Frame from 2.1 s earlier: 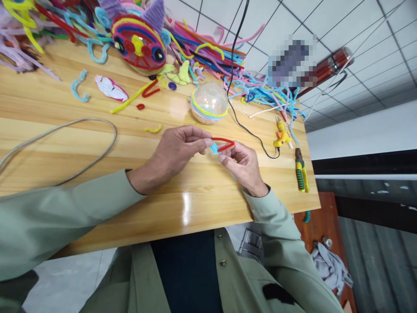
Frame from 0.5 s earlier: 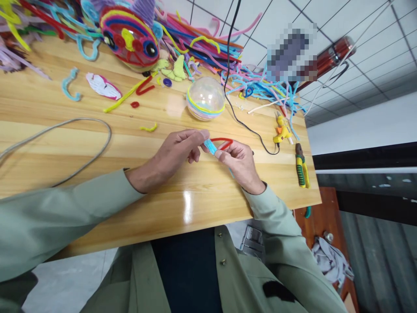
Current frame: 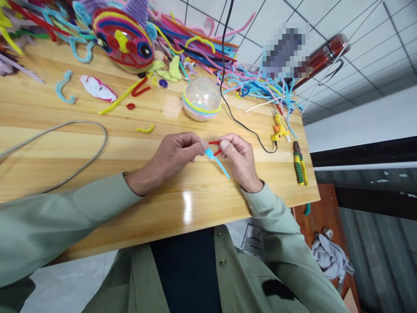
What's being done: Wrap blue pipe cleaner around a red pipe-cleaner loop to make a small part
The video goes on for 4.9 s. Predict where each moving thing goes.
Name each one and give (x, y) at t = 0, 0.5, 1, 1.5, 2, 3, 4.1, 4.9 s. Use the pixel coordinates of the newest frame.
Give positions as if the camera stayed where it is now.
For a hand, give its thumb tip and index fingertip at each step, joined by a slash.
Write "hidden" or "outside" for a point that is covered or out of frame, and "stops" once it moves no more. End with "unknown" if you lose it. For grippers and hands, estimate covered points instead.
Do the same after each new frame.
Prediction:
red pipe-cleaner loop with blue pipe-cleaner wrapping: (212, 151) (209, 145) (208, 141) (209, 144) (213, 152) (213, 153) (218, 159) (216, 161)
left hand: (208, 145)/(201, 154) (205, 139)/(198, 151) (222, 153)/(207, 155) (213, 152)/(199, 160) (213, 155)/(207, 167) (212, 162)/(202, 171) (218, 165)/(207, 174) (215, 166)/(204, 174)
right hand: (218, 141)/(215, 148) (209, 148)/(212, 152) (210, 149)/(215, 156) (213, 142)/(213, 145) (205, 148)/(212, 154) (208, 146)/(212, 152) (210, 145)/(215, 156) (206, 147)/(212, 157)

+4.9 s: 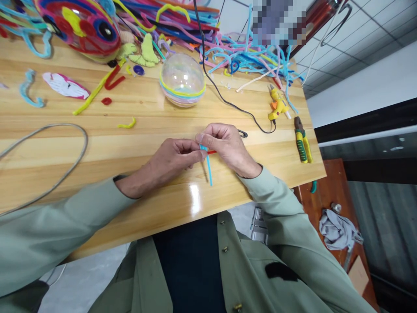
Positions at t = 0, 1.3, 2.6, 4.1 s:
red pipe-cleaner loop with blue pipe-cleaner wrapping: (205, 149) (195, 131) (195, 132) (201, 141)
left hand: (205, 154)/(196, 164) (200, 139)/(194, 149) (193, 145)/(192, 155) (204, 151)/(194, 161)
right hand: (190, 135)/(201, 145) (200, 148)/(199, 141) (202, 146)/(199, 144) (197, 142)/(209, 136)

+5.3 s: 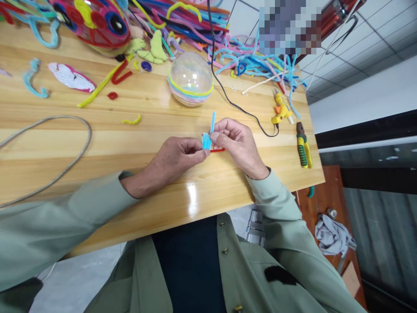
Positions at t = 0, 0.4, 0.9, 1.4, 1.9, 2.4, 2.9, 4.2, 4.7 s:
red pipe-cleaner loop with blue pipe-cleaner wrapping: (208, 143) (210, 145) (211, 145) (212, 143) (210, 143) (212, 146) (211, 154) (213, 148) (211, 145)
left hand: (207, 152)/(196, 162) (208, 154)/(197, 163) (209, 154)/(197, 164) (211, 152)/(203, 163) (212, 155)/(201, 161) (213, 159)/(198, 164) (217, 154)/(204, 156) (213, 148)/(207, 151) (215, 145)/(205, 149)
right hand: (204, 135)/(214, 136) (206, 129)/(216, 139) (206, 128)/(219, 138) (203, 132)/(218, 143) (201, 132)/(217, 144) (206, 126)/(219, 142) (202, 132)/(214, 144) (214, 140)/(209, 139) (210, 144)/(207, 138)

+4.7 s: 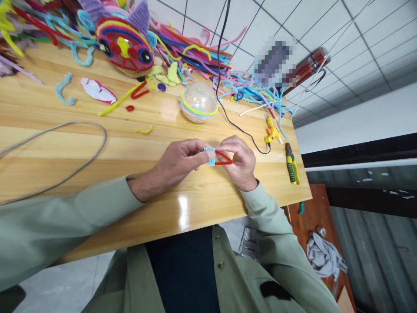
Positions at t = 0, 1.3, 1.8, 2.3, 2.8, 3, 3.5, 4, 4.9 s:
red pipe-cleaner loop with blue pipe-cleaner wrapping: (214, 156) (211, 150) (211, 150) (213, 148) (212, 149) (211, 149) (209, 148) stops
left hand: (218, 157)/(209, 160) (218, 146)/(203, 153) (216, 148)/(205, 155) (216, 150)/(208, 152) (211, 148)/(203, 151) (208, 146)/(201, 151) (204, 138)/(203, 147) (209, 142)/(201, 150) (206, 144)/(200, 153)
right hand: (213, 156)/(211, 151) (209, 162)/(206, 142) (207, 157)/(208, 141) (207, 151)/(209, 148) (204, 156)/(206, 148) (207, 157)/(208, 147) (207, 155)/(213, 146) (207, 153)/(213, 145) (214, 144)/(211, 141)

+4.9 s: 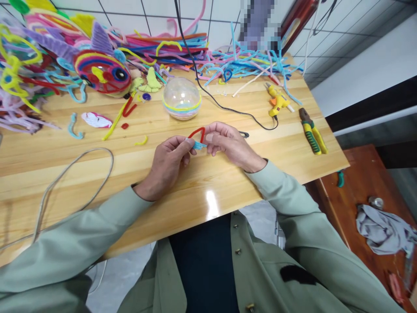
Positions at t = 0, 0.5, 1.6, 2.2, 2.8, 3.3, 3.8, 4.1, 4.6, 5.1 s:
left hand: (196, 139)/(194, 149) (197, 141)/(193, 151) (205, 140)/(194, 155) (206, 141)/(196, 156) (204, 145)/(195, 156) (205, 144)/(196, 155) (207, 142)/(197, 157) (205, 142)/(197, 156) (205, 145)/(195, 158) (205, 142)/(198, 160)
right hand: (202, 137)/(202, 134) (202, 145)/(202, 138) (197, 149)/(199, 140) (196, 152)/(197, 141) (196, 154)/(198, 144) (201, 150)/(203, 143) (200, 149)/(203, 144) (198, 152)/(203, 146) (197, 153)/(202, 146) (196, 149)/(203, 149)

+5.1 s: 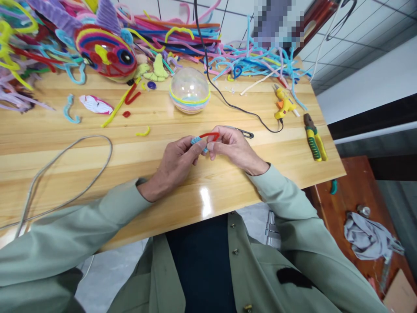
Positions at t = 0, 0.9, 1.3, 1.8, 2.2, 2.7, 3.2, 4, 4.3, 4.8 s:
red pipe-cleaner loop with blue pipe-cleaner wrapping: (203, 141) (201, 138) (199, 138) (201, 139) (204, 141) (209, 146) (211, 147) (211, 143) (207, 146) (208, 157)
left hand: (213, 138)/(202, 157) (210, 136)/(201, 150) (207, 139)/(197, 152) (210, 146)/(205, 153) (209, 149)/(206, 155) (211, 152)/(206, 159) (216, 152)/(207, 160) (220, 159)/(211, 159) (215, 149)/(205, 164) (213, 157)/(204, 173)
right hand: (203, 145)/(209, 146) (200, 144)/(208, 146) (202, 143)/(207, 146) (207, 132)/(214, 142) (204, 133)/(210, 141) (203, 135)/(207, 143) (204, 134)/(209, 143) (208, 127)/(209, 145) (202, 136)/(204, 145) (205, 149)/(204, 156)

